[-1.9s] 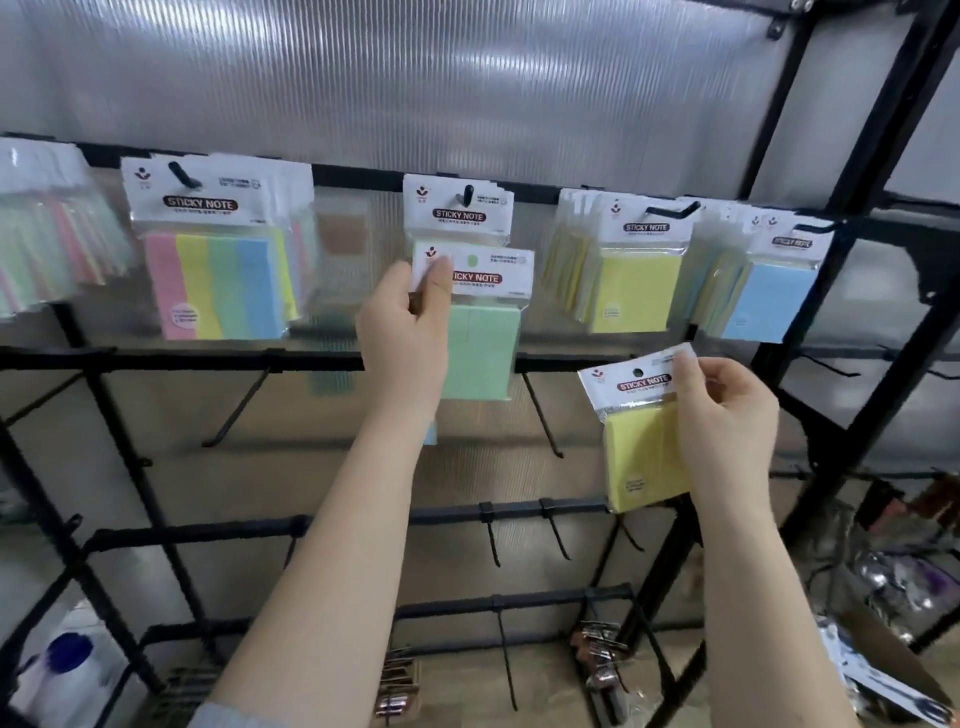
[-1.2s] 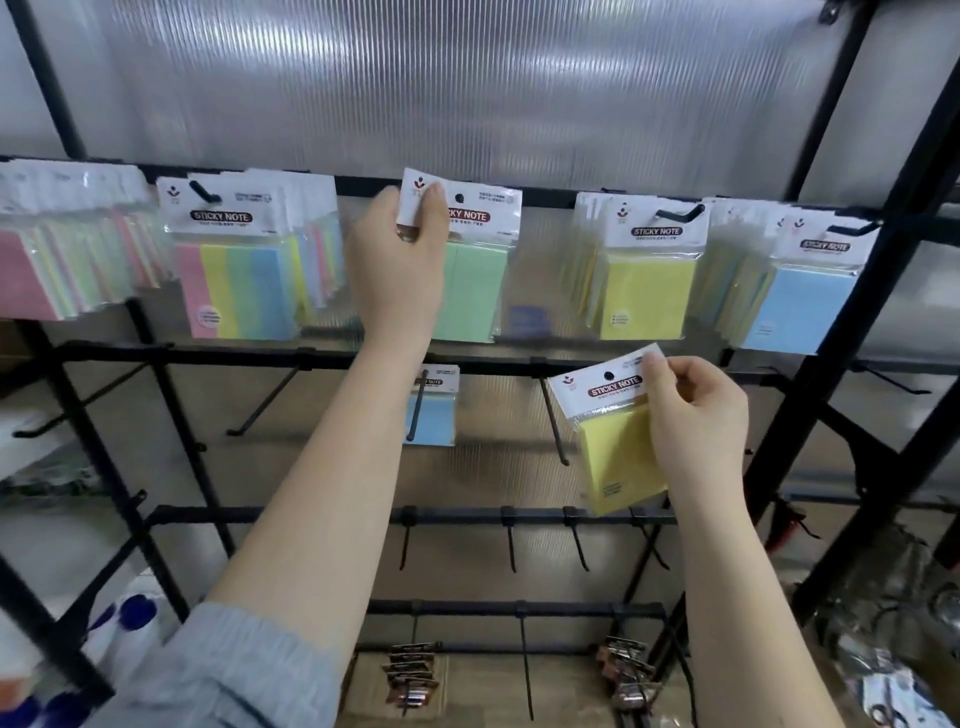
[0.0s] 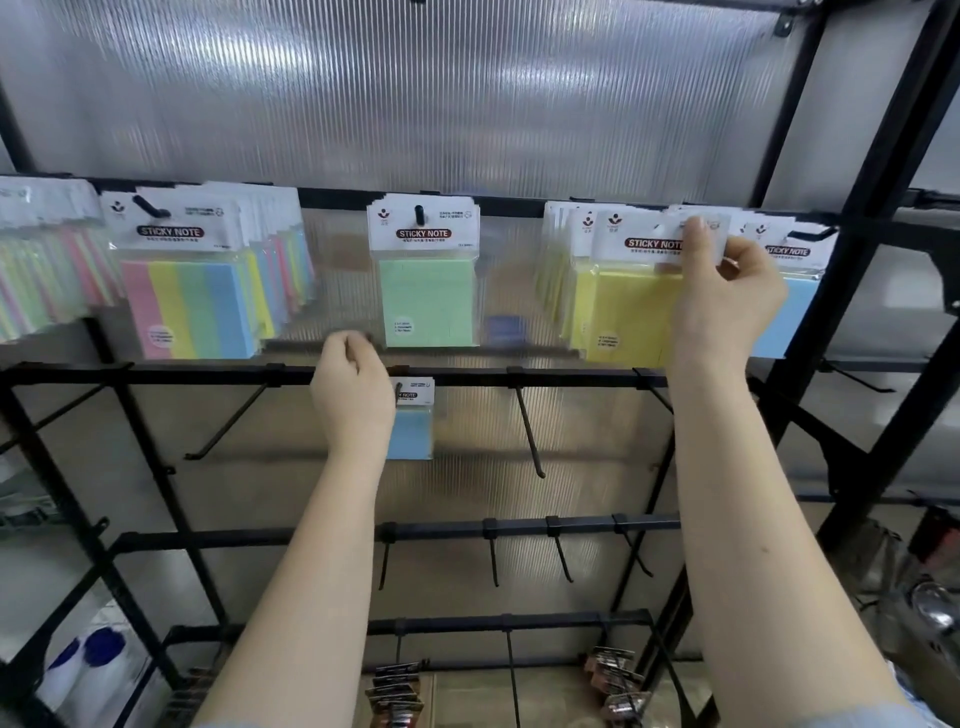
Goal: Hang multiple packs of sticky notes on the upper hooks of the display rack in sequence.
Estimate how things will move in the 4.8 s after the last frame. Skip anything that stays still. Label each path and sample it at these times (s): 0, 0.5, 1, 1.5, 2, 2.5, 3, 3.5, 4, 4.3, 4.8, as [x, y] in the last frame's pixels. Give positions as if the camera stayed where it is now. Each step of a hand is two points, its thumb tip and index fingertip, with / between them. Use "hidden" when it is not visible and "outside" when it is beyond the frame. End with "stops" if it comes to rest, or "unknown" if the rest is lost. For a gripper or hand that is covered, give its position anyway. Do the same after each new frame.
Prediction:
yellow sticky note pack: [645, 288] [624, 284] stops
blue sticky note pack: [411, 420] [411, 420] [411, 420] [411, 420] [411, 420] [370, 415] [363, 413] [362, 437] [331, 488] [328, 464] [434, 423]
rainbow striped sticky note pack: hidden hidden hidden hidden hidden hidden hidden [320, 394] [320, 394] [320, 394] [368, 410]
left hand: [346, 333]/[369, 338] [346, 412]/[363, 418] [336, 402]/[356, 407] [316, 400]/[335, 398] [276, 404]/[292, 409] [236, 398]/[253, 400] [236, 394]/[249, 391] [248, 398]/[264, 399] [254, 405]/[274, 404] [303, 397]/[318, 405] [372, 407]/[378, 422]
right hand: [697, 215]/[688, 248] [674, 213]/[669, 251] [661, 227]/[683, 223] [548, 334]/[546, 334] [444, 392]/[442, 395] [424, 400]/[430, 397] [408, 402]/[413, 413] [419, 405]/[413, 413] [415, 436]/[417, 465] [425, 417]/[436, 450] [518, 380]/[516, 405]

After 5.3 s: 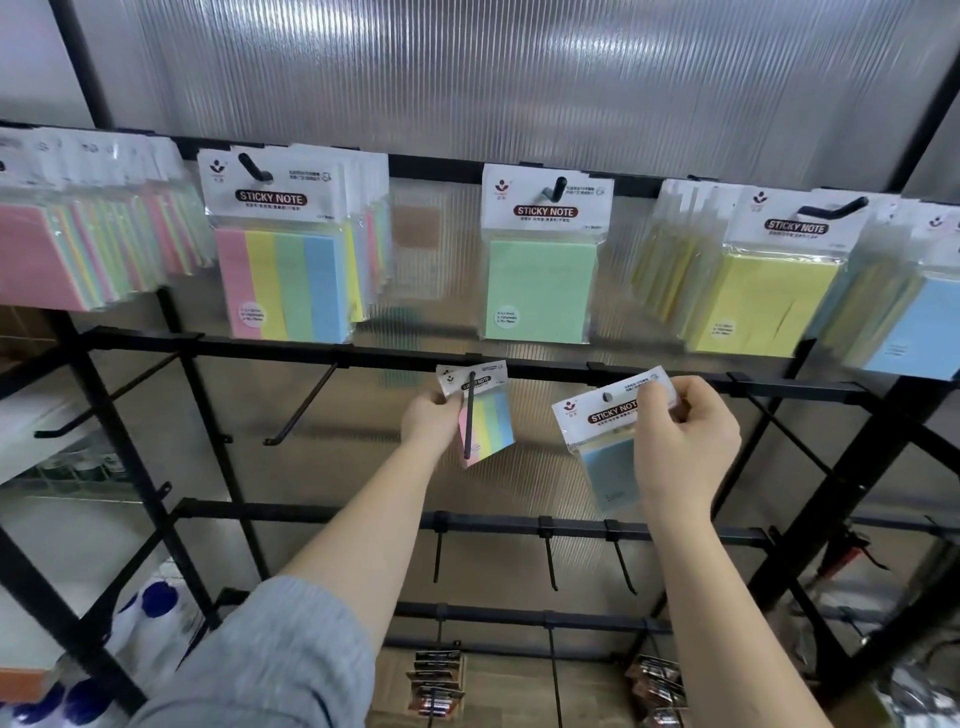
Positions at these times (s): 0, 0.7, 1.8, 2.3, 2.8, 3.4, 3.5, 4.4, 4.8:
blue sticky note pack: [619, 441] [679, 488] [532, 516] [332, 509] [354, 493] [374, 482] [385, 479] [462, 536] [604, 550]
rainbow striped sticky note pack: [480, 414] [478, 479] [244, 456] [132, 266] [216, 240] [293, 252] [306, 254] [289, 254] [289, 254]
left hand: [459, 389]/[455, 403] [436, 405]/[445, 441] [234, 343]/[258, 401] [176, 164]/[123, 239] [209, 136]/[174, 204] [238, 166]/[249, 208] [246, 168]/[246, 191] [288, 321]/[270, 318] [425, 369]/[454, 373]
right hand: [663, 391]/[647, 413] [711, 418]/[696, 443] [626, 423]/[598, 452] [479, 423]/[469, 448] [492, 407]/[483, 428] [500, 396]/[487, 418] [509, 394]/[496, 419] [599, 458]/[580, 481] [731, 478]/[701, 504]

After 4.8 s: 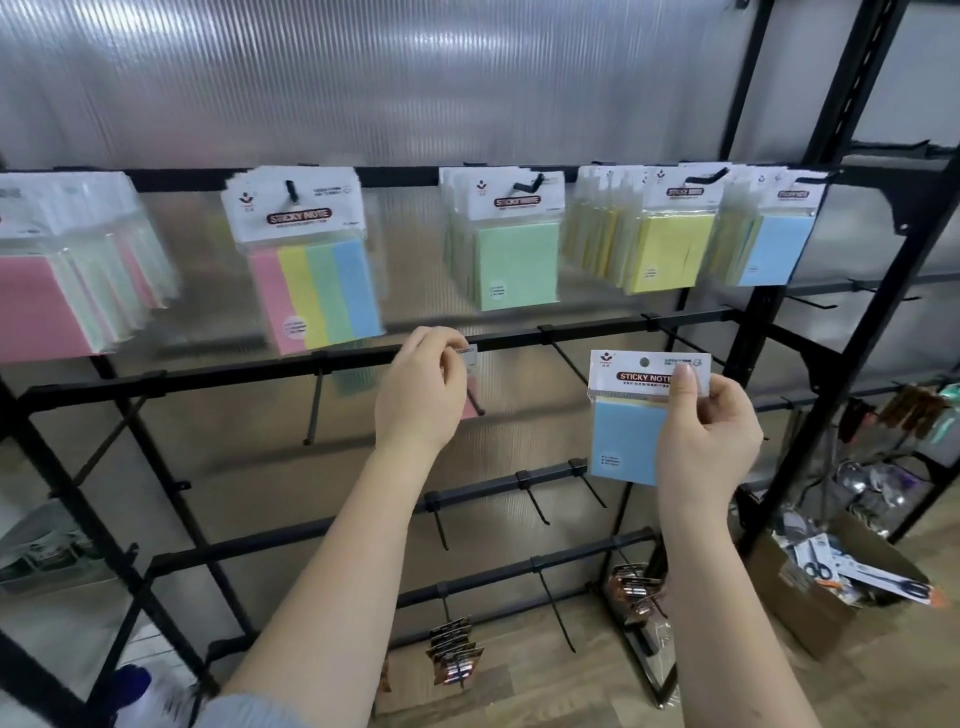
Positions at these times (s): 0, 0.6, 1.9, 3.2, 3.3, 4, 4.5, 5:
blue sticky note pack: [639, 419] outside [895, 213] [797, 244] stops
pink sticky note pack: [471, 387] [471, 387] [471, 387] [471, 387] [471, 387] [445, 388] [456, 402] [479, 436]
left hand: [444, 344]/[466, 343] [609, 348]/[608, 344] [590, 345]/[583, 340] [389, 362]/[394, 360] [373, 360]/[379, 360] [351, 369]/[354, 367] [353, 389]/[360, 385] [353, 399]/[361, 393]
right hand: [691, 364]/[677, 385] [866, 259]/[874, 274] [813, 174]/[817, 180] [528, 339]/[514, 341] [505, 349]/[496, 349] [472, 376]/[478, 377] [473, 380]/[469, 388] [496, 392]/[486, 414]

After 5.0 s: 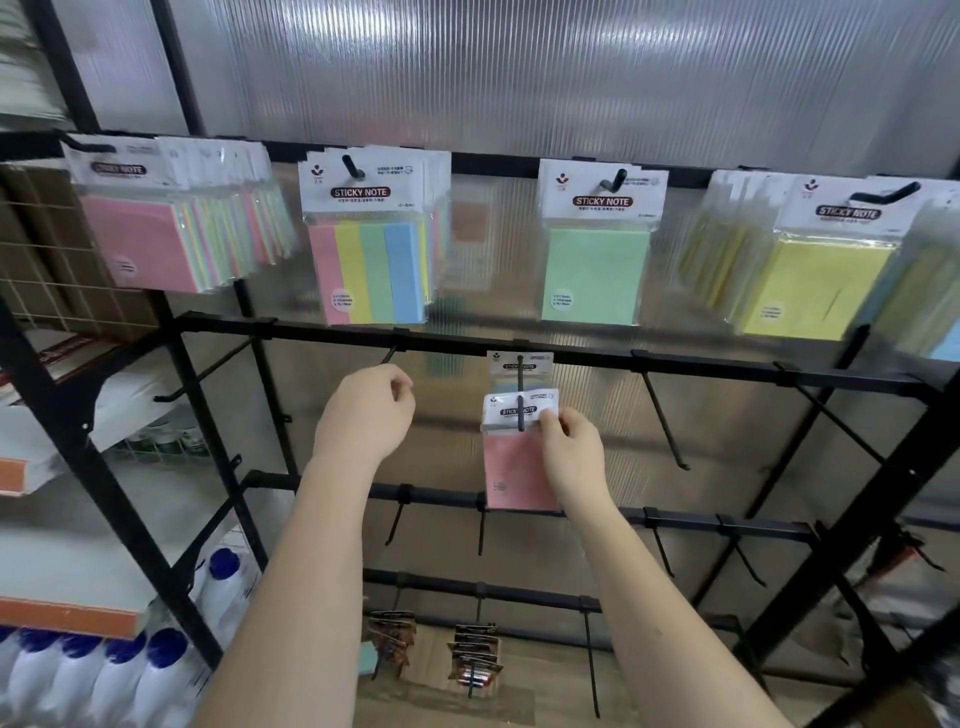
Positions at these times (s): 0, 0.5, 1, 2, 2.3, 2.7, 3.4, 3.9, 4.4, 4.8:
pink sticky note pack: [521, 452] [536, 482] [588, 446] [674, 439] [684, 456] [704, 474] [707, 445] [561, 428] [242, 414] [119, 315]
blue sticky note pack: [519, 372] [519, 372] [519, 372] [527, 396] [525, 413] [526, 457] [539, 477] [210, 501] outside outside
left hand: [397, 381]/[410, 377] [412, 387]/[422, 380] [454, 383]/[460, 383] [507, 373]/[510, 393] [495, 379]/[498, 406] [481, 396]/[482, 430] [446, 377]/[452, 424] [195, 387]/[238, 412] outside outside
right hand: [550, 410]/[535, 431] [554, 410]/[553, 445] [601, 366]/[588, 403] [705, 363]/[678, 401] [717, 377]/[687, 412] [745, 394]/[712, 434] [745, 370]/[723, 413] [595, 356]/[577, 394] [273, 354]/[256, 351] [146, 248]/[136, 252]

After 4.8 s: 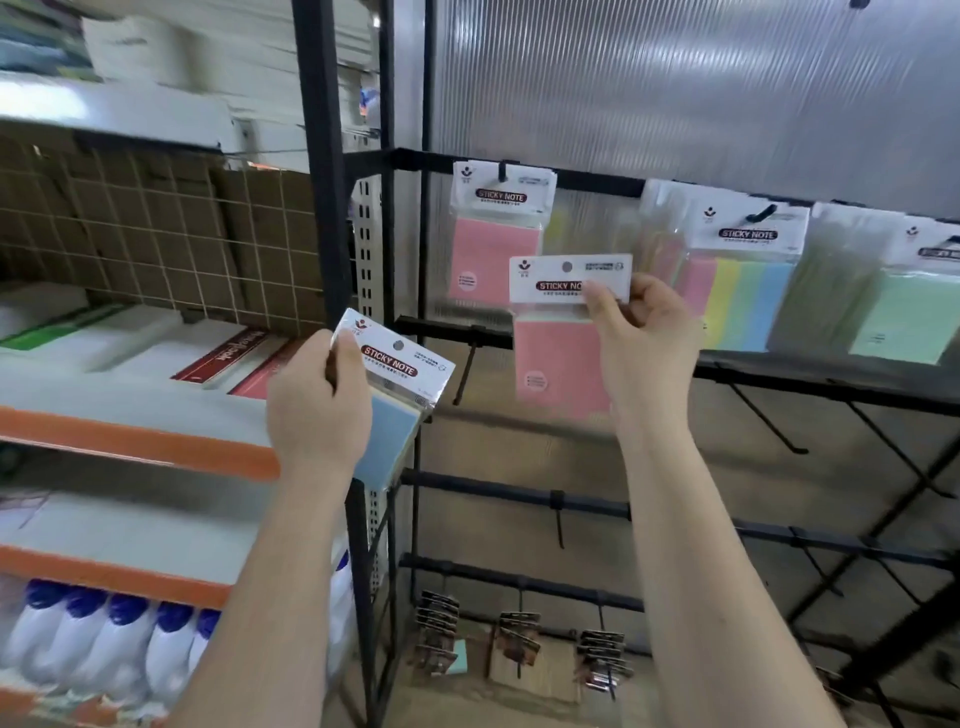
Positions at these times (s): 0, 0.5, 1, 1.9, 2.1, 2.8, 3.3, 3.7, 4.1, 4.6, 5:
pink sticky note pack: [567, 335] [498, 226] [502, 249] [501, 243] [501, 241] [499, 241] [499, 241] [499, 241] hidden hidden hidden
blue sticky note pack: [382, 402] [362, 340] [363, 344] [372, 346] [373, 344] [393, 423] [570, 459] [898, 510] outside outside outside
left hand: [339, 326]/[351, 375] [332, 289]/[337, 331] [333, 290]/[342, 325] [338, 293]/[345, 322] [341, 288]/[348, 315] [360, 352]/[370, 386] [537, 382]/[533, 426] [834, 417]/[819, 480] outside outside outside
right hand: [590, 276]/[591, 280] [522, 170]/[520, 179] [528, 197]/[525, 211] [517, 176]/[524, 206] [524, 172]/[534, 212] [610, 304]/[588, 313] [743, 453]/[739, 436] outside outside outside outside

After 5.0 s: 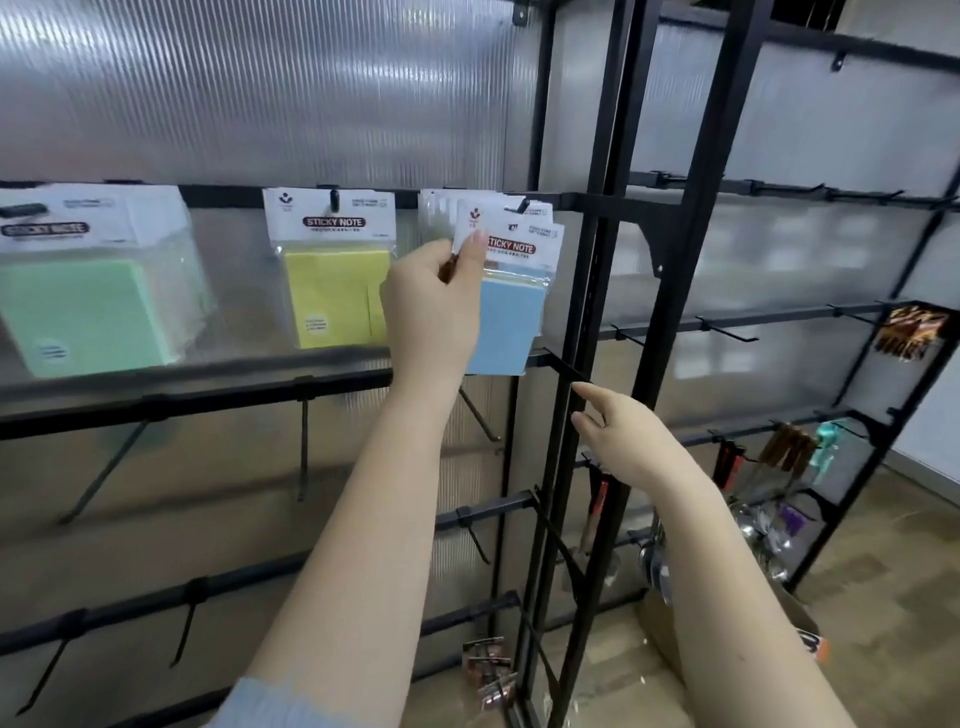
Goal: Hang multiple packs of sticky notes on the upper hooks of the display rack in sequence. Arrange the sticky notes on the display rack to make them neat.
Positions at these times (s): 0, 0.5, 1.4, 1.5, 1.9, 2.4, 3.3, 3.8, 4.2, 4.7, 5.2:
blue sticky note pack: [501, 293] [519, 262] [507, 276] stops
left hand: [480, 229]/[448, 291] [495, 206]/[472, 267] [479, 220]/[468, 245] [479, 220]/[467, 241] [421, 265]/[418, 274] [378, 319]/[383, 329] [414, 253]/[412, 234] [432, 172]/[442, 168] [468, 181]/[454, 187] [469, 195]/[470, 200] [452, 190]/[453, 193]
right hand: [573, 409]/[572, 373] [551, 404]/[545, 369] [554, 386]/[542, 355] [558, 381]/[546, 351] [575, 318]/[556, 305] [551, 230]/[541, 230] [519, 213]/[517, 204] [525, 212]/[529, 215] [529, 219]/[529, 222] stops

